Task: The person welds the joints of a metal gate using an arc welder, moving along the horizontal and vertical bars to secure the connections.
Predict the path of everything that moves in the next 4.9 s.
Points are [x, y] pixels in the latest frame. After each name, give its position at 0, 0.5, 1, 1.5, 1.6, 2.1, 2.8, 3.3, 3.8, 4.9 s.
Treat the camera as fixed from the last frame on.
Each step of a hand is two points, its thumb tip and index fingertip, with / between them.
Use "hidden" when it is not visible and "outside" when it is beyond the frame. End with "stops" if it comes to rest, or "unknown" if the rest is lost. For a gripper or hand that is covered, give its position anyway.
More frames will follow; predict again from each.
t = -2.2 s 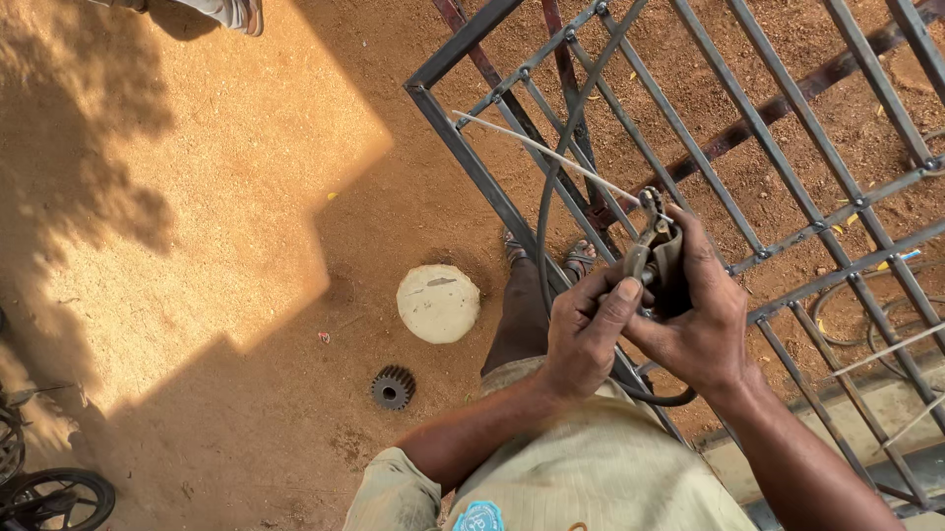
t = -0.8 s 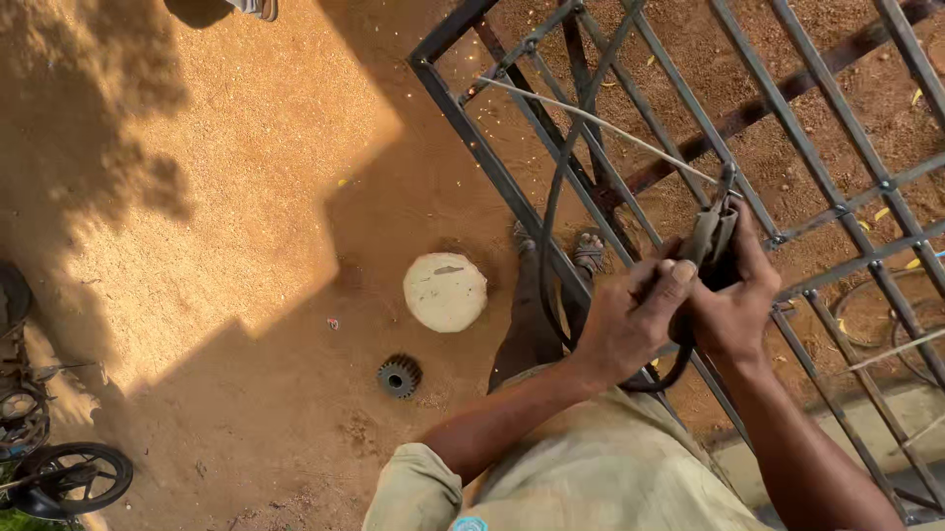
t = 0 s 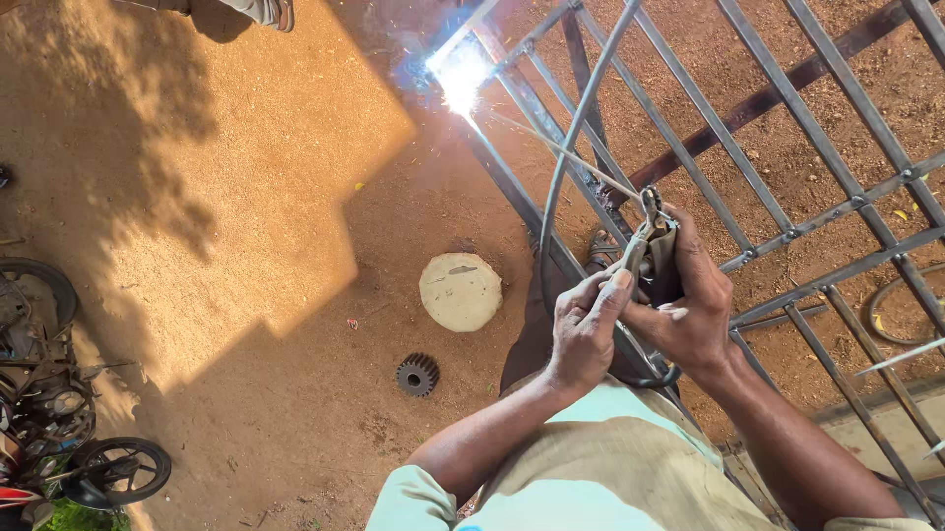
left hand: [622, 282]/[638, 279] [617, 281]/[638, 271] [618, 293]/[635, 272] [621, 283]/[639, 297] [618, 289]/[641, 273] [619, 289]/[642, 273] [626, 293]/[643, 309] [618, 295]/[638, 315] [614, 293]/[631, 316] [618, 289]/[637, 305]
right hand: [615, 286]/[671, 205] [607, 288]/[664, 207] [610, 293]/[674, 214] [608, 294]/[666, 211] [609, 294]/[666, 213] [607, 294]/[663, 216] [621, 304]/[673, 231] [616, 301]/[669, 227] [608, 301]/[658, 225] [610, 293]/[662, 220]

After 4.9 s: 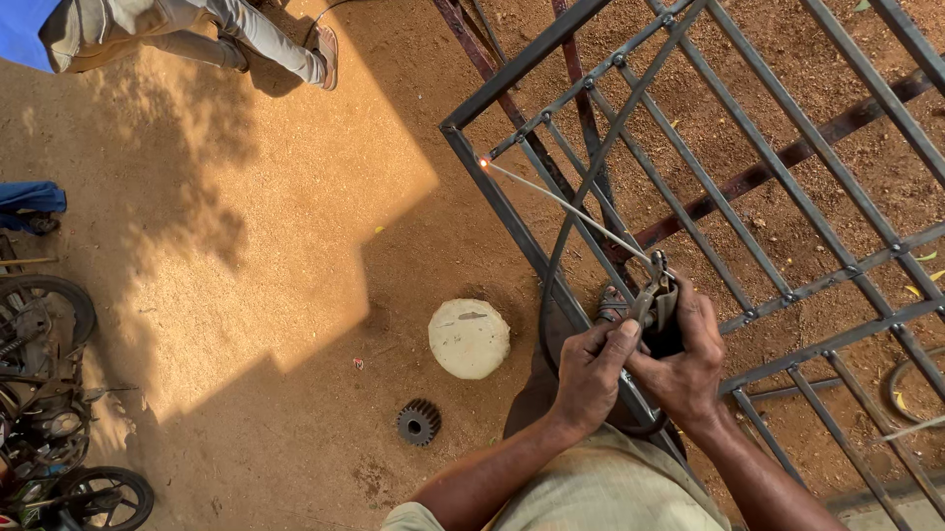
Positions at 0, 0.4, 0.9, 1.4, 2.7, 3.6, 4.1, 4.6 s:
black welding electrode holder with rod and cable: [657, 310] [654, 307] [654, 307] [654, 308] [697, 288] [594, 287] stops
left hand: [630, 326]/[645, 344] [628, 323]/[640, 347] [628, 325]/[641, 348] [628, 327]/[639, 352] [666, 340]/[676, 302] [563, 313]/[590, 316] [554, 309]/[582, 320] [557, 309]/[581, 319]
right hand: [618, 331]/[675, 270] [618, 329]/[672, 270] [615, 332]/[671, 272] [615, 335]/[673, 275] [650, 324]/[716, 254] [562, 324]/[611, 240] [563, 319]/[601, 242] [571, 322]/[610, 243]

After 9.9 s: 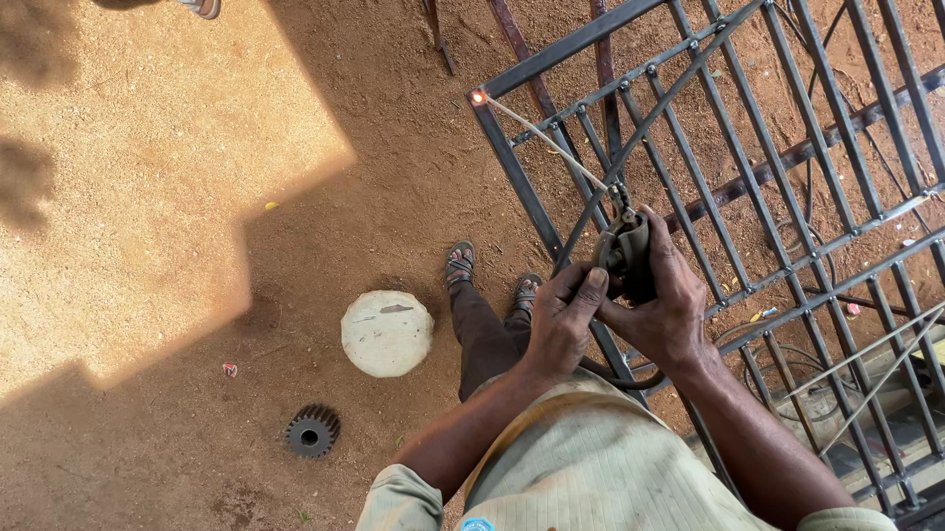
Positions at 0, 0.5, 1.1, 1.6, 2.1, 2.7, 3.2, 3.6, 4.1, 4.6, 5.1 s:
black welding electrode holder with rod and cable: [626, 249] [626, 252] [648, 255] [866, 316] outside outside outside outside outside outside outside
left hand: [600, 273]/[613, 285] [599, 273]/[614, 279] [615, 279]/[628, 275] [727, 326]/[742, 322] [781, 367]/[779, 351] [943, 328]/[929, 337] [936, 292]/[924, 312] outside/[928, 295] outside/[926, 292] [944, 269]/[921, 289] [938, 270]/[914, 289]
right hand: [589, 285]/[648, 208] [588, 287]/[648, 210] [602, 284]/[677, 215] [787, 352]/[904, 299] [920, 493]/outside [926, 339]/outside [933, 301]/outside [936, 285]/outside [929, 279]/outside [932, 282]/outside [919, 280]/outside

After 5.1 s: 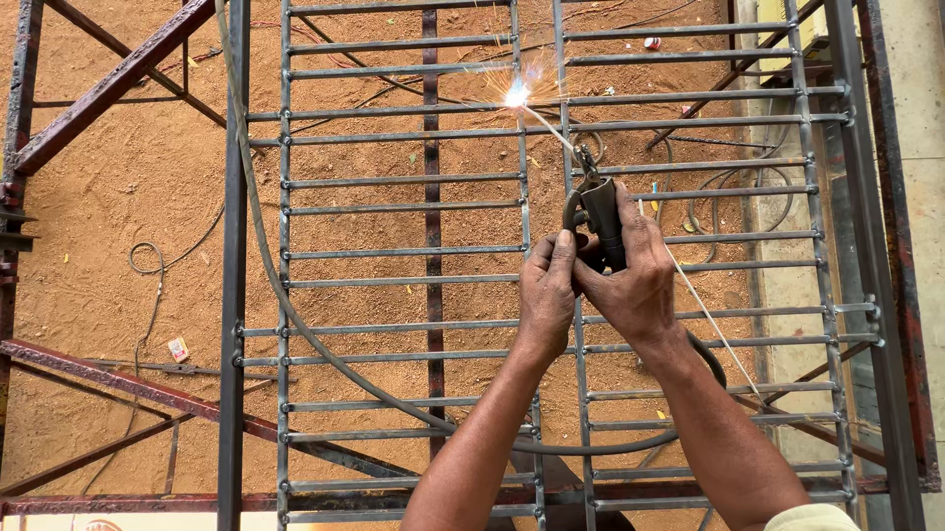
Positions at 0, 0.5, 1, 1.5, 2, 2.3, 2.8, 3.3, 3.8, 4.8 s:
black welding electrode holder with rod and cable: [598, 215] [601, 212] [599, 214] [597, 218] [653, 206] [609, 221] [603, 222] stops
right hand: [567, 251]/[622, 187] [565, 251]/[630, 185] [567, 252]/[625, 190] [567, 254]/[620, 189] [605, 237]/[668, 179] [572, 254]/[634, 191] [569, 255]/[626, 194] stops

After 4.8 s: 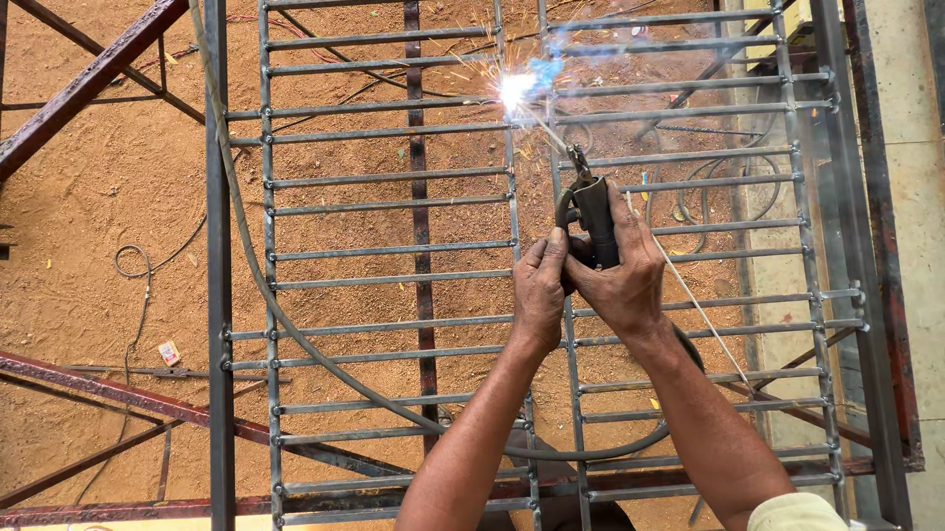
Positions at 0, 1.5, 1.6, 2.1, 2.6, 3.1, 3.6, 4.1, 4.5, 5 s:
black welding electrode holder with rod and cable: [592, 215] [592, 217] [593, 217] [609, 211] [618, 211] stops
left hand: [555, 233]/[583, 243] [557, 237]/[583, 249] [557, 237]/[583, 249] [570, 231]/[596, 243] [579, 226]/[603, 239] stops
right hand: [560, 251]/[615, 186] [558, 251]/[612, 190] [558, 252]/[613, 190] [567, 246]/[633, 186] [575, 244]/[642, 187] stops

